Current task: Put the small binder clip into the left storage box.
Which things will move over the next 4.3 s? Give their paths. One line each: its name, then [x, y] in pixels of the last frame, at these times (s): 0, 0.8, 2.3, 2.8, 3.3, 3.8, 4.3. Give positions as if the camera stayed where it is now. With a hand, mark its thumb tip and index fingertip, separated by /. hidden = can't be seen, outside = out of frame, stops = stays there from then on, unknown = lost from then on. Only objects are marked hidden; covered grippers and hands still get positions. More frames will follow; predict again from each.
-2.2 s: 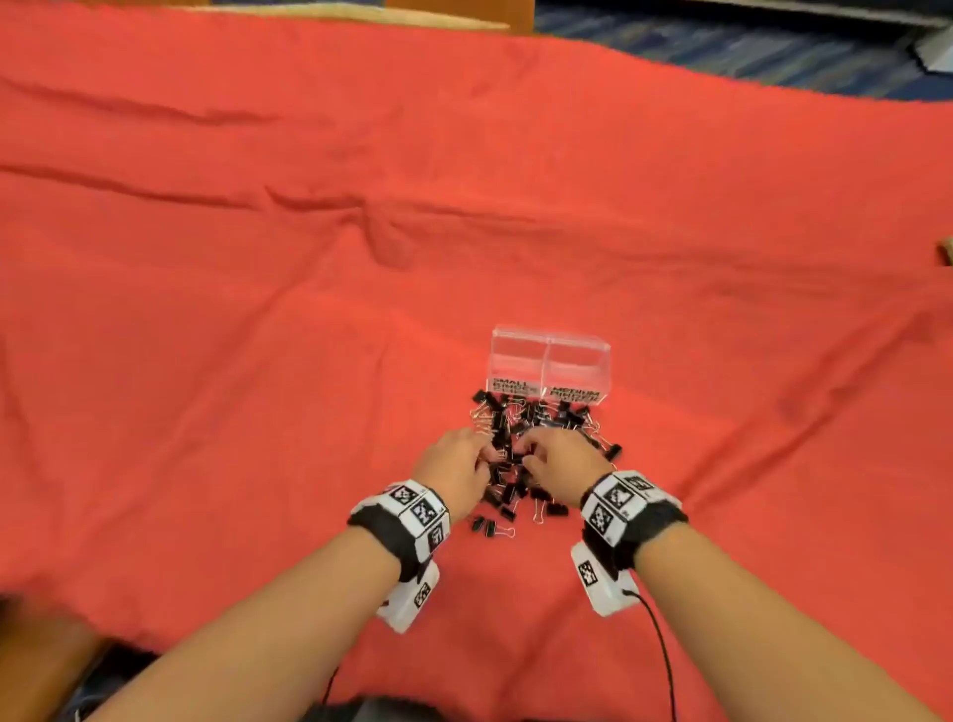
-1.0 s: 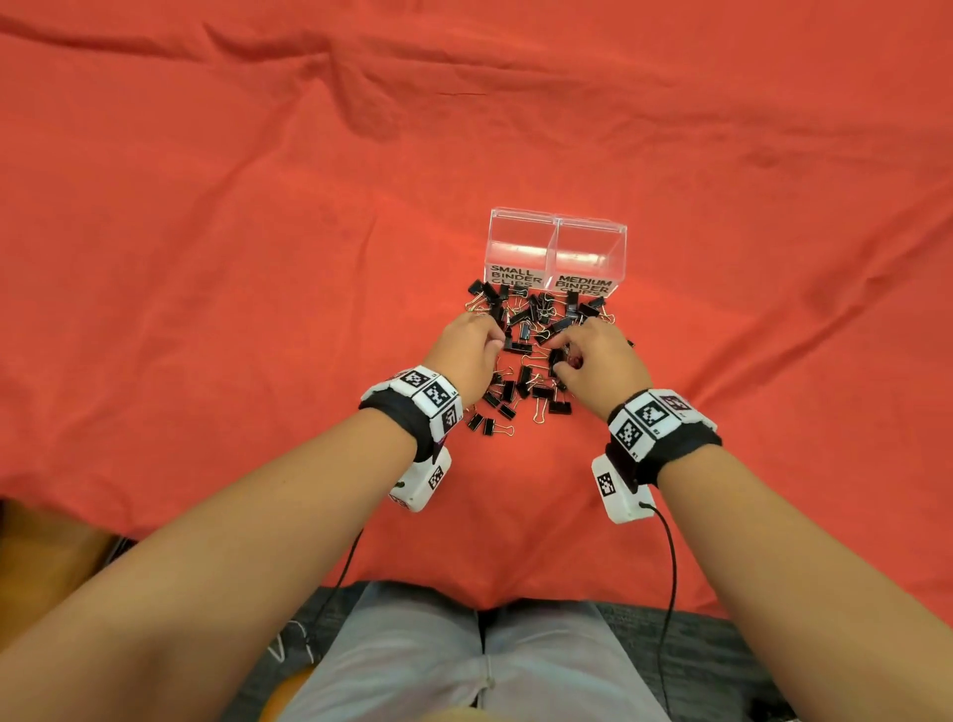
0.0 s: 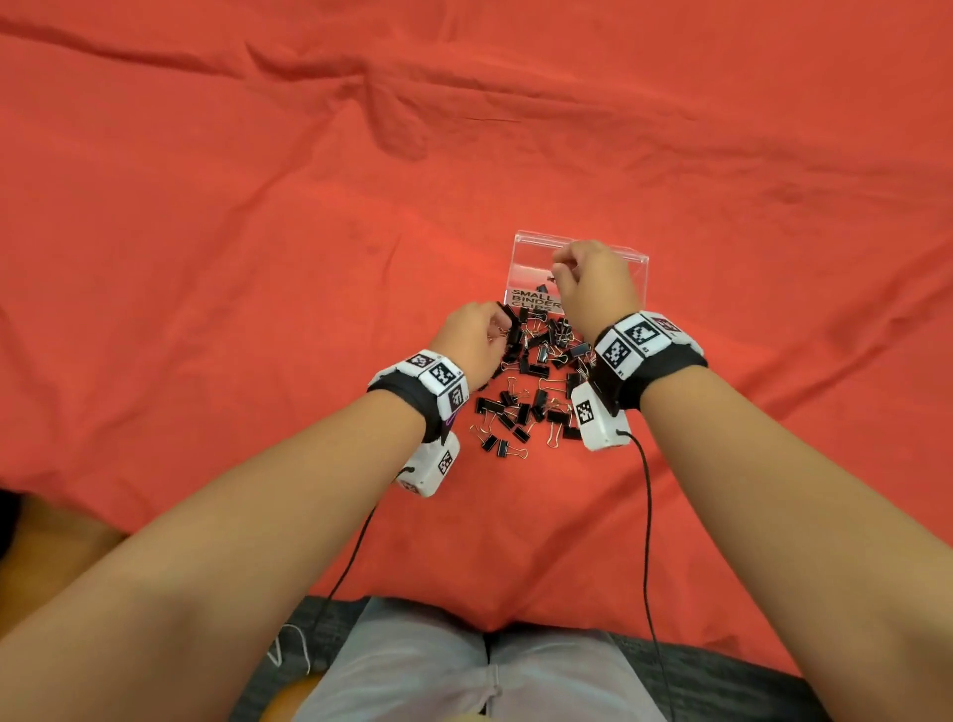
small black binder clip: hidden hidden hidden [531, 335] [531, 347] [559, 265] hidden
left hand: [497, 334]/[508, 323] [537, 353]/[535, 339] [492, 346]/[501, 345] [489, 348]/[497, 331] [502, 347]/[500, 340] [508, 318]/[515, 316] [534, 267]/[542, 248]
right hand: [560, 260]/[553, 260] [566, 354]/[553, 339] [539, 361]/[530, 345] [550, 370]/[537, 342] [543, 350]/[534, 340] [567, 266]/[561, 259] [568, 378]/[552, 376]

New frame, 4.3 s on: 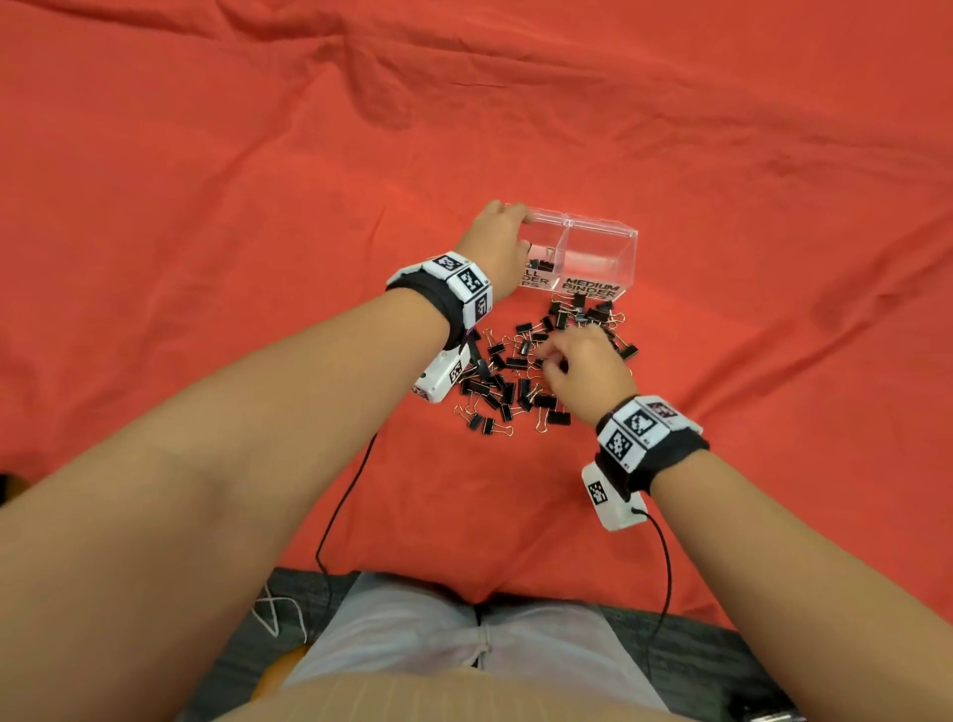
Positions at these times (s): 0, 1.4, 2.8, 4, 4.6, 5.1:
small black binder clip: hidden [515, 405] [537, 235] hidden hidden hidden
left hand: [519, 242]/[529, 222] [502, 389]/[498, 370] [469, 374]/[485, 375] [426, 346]/[442, 351] [450, 361]/[444, 359] [467, 359]/[444, 350]
right hand: [554, 355]/[538, 353] [522, 416]/[526, 412] [542, 236]/[539, 229] [523, 366]/[508, 373] [505, 338]/[500, 334] [487, 352]/[495, 339]

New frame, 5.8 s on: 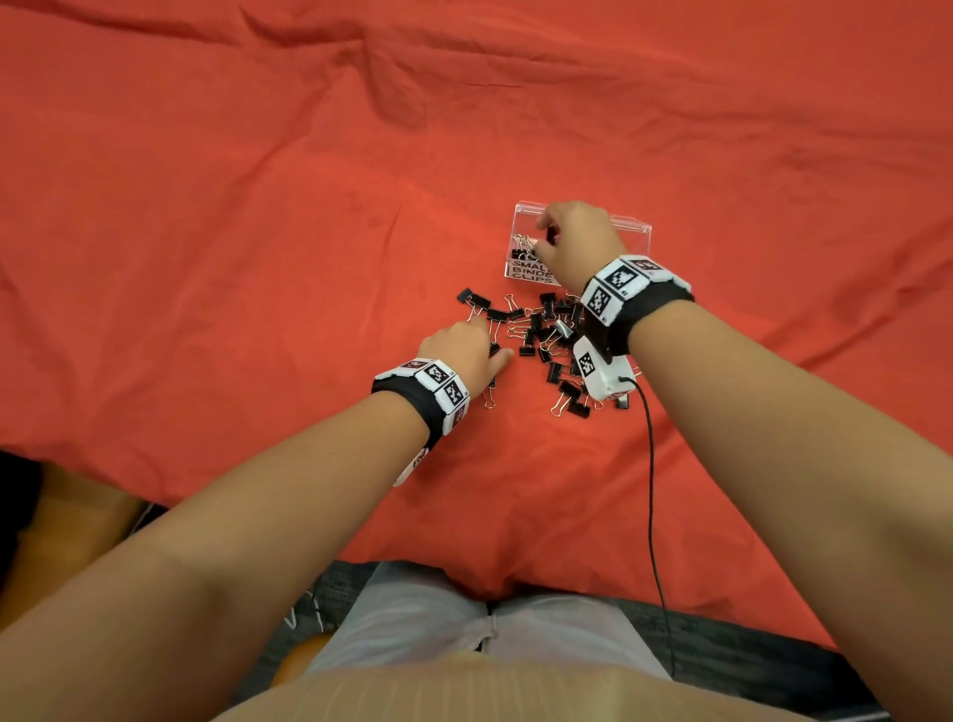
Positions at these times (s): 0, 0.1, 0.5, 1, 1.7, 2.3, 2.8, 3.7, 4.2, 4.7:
small black binder clip: hidden hidden hidden hidden hidden [514, 397] [507, 361] [490, 299] [479, 263] hidden
left hand: [507, 345]/[475, 335] [500, 342]/[474, 333] [493, 280]/[477, 281] [534, 248]/[541, 234] [530, 359]/[541, 344] [510, 357]/[516, 353] [513, 364]/[510, 352] [460, 298]/[468, 285] [492, 264]/[478, 262] [545, 230]/[544, 225]
right hand: [545, 240]/[541, 228] [549, 242]/[543, 223] [536, 353]/[537, 345] [533, 376]/[525, 364] [563, 362]/[559, 350] [585, 327]/[563, 317] [524, 317]/[521, 302] [511, 301]/[529, 302] [551, 242]/[545, 227] [577, 351]/[563, 344]

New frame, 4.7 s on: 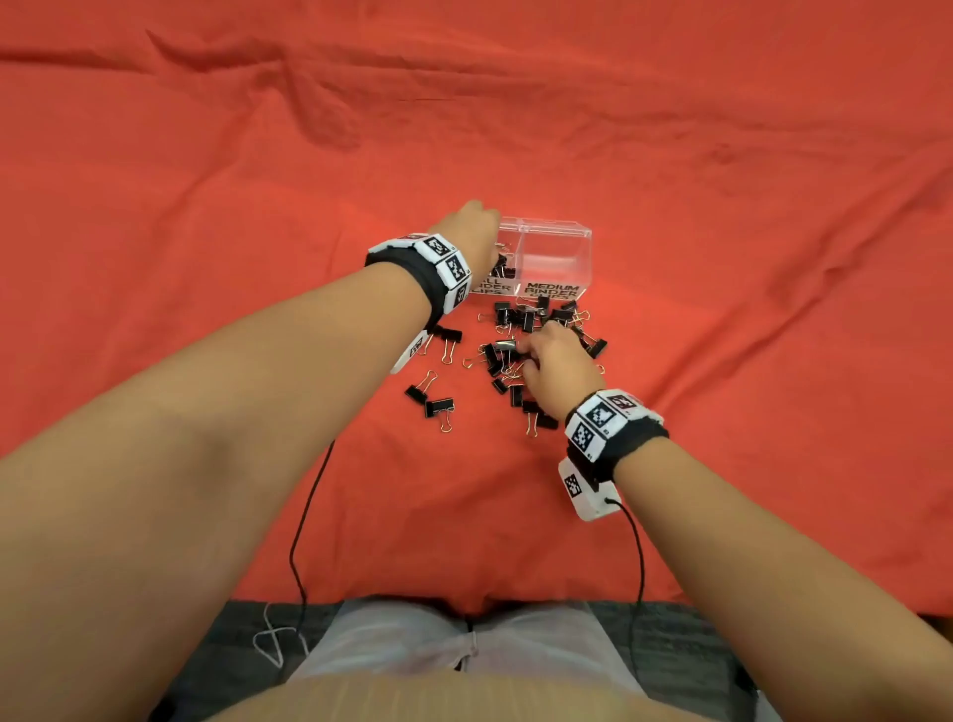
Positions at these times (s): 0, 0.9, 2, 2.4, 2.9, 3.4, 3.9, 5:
left hand: [488, 244]/[486, 238] [470, 332]/[480, 322] [468, 330]/[463, 308] [493, 339]/[470, 325] [493, 247]/[481, 243] [478, 247]/[481, 239] [460, 360]/[473, 341] [503, 367]/[492, 355]
right hand: [532, 361]/[518, 354] [520, 335]/[518, 316] [514, 301]/[501, 303] [528, 338]/[518, 325] [530, 323]/[514, 295] [514, 315]/[513, 312] [500, 259]/[494, 236] [529, 383]/[529, 383]

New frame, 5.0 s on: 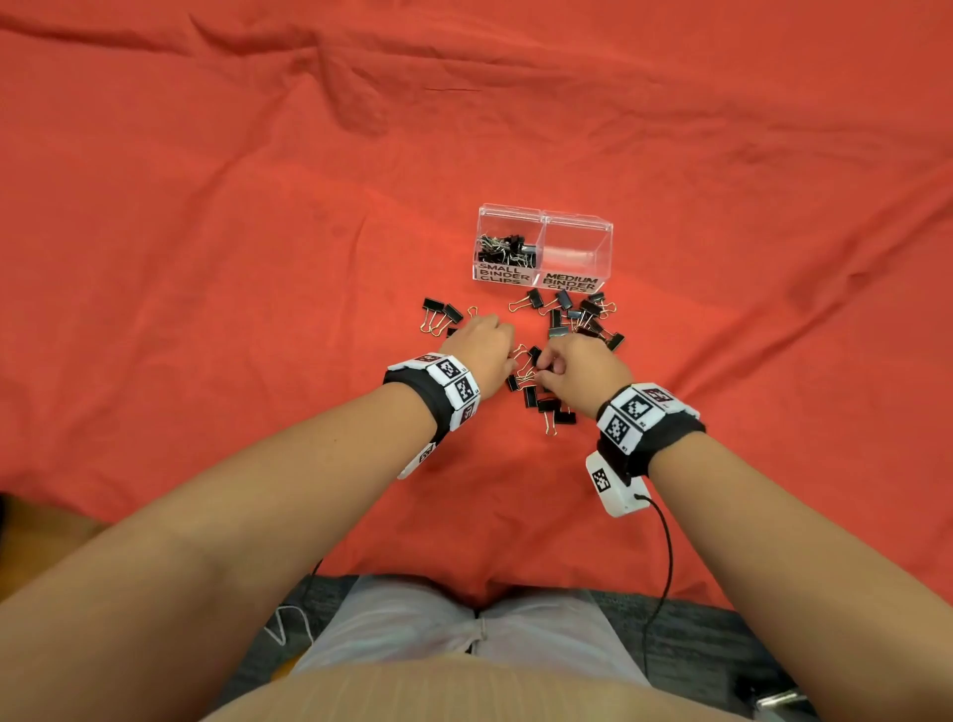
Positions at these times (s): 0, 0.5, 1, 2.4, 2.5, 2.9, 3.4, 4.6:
small black binder clip: hidden [487, 328] [500, 233] hidden hidden hidden hidden hidden
small black binder clip: [512, 383] [516, 376] [559, 260] hidden hidden hidden hidden hidden
left hand: [518, 356]/[507, 343] [491, 328]/[490, 316] [502, 229]/[506, 228] [433, 383]/[446, 367] [428, 386]/[444, 372] [466, 384]/[460, 368] [469, 375]/[475, 370] [550, 391]/[549, 377]
right hand: [543, 372]/[543, 372] [508, 385]/[515, 369] [552, 263]/[545, 250] [459, 402]/[460, 373] [459, 398]/[465, 380] [542, 329]/[538, 323] [536, 390]/[531, 387] [610, 375]/[609, 367]

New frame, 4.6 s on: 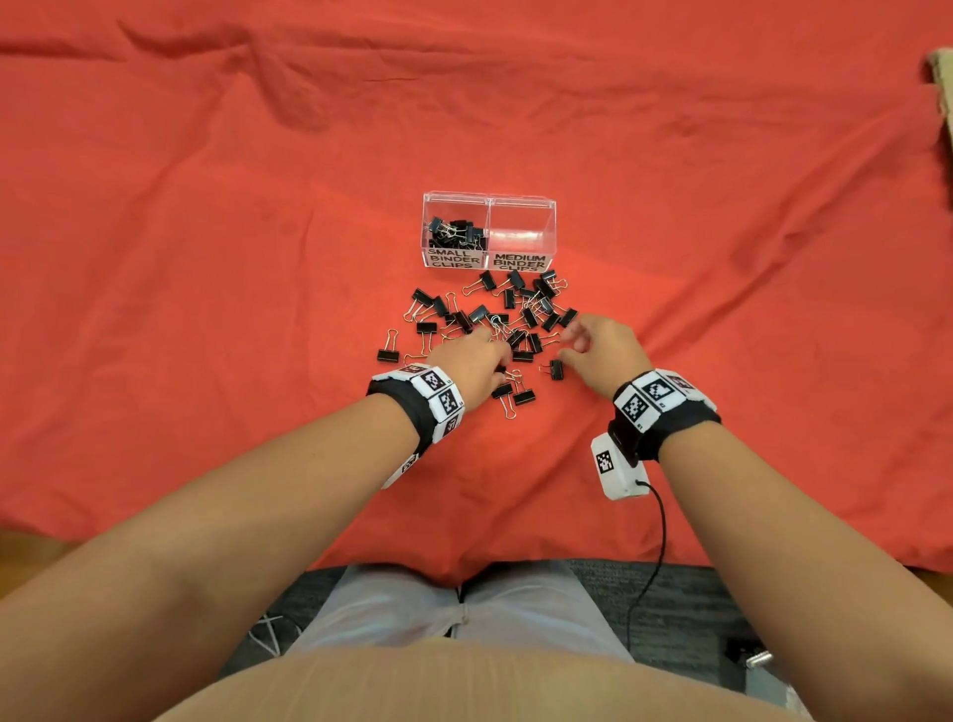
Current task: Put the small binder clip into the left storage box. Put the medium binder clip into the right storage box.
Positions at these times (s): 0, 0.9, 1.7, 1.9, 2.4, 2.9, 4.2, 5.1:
left hand: [508, 370]/[507, 357] [451, 226]/[456, 221] [504, 310]/[521, 295] [512, 307]/[523, 289] [515, 313]/[508, 300] [493, 268]/[494, 262] [417, 335]/[409, 312] [457, 325]/[453, 302]
right hand: [565, 349]/[564, 342] [537, 320]/[529, 314] [576, 286]/[570, 286] [551, 296]/[549, 282] [566, 280]/[572, 274] [543, 293]/[555, 297] [493, 303]/[488, 294] [575, 315]/[565, 309]

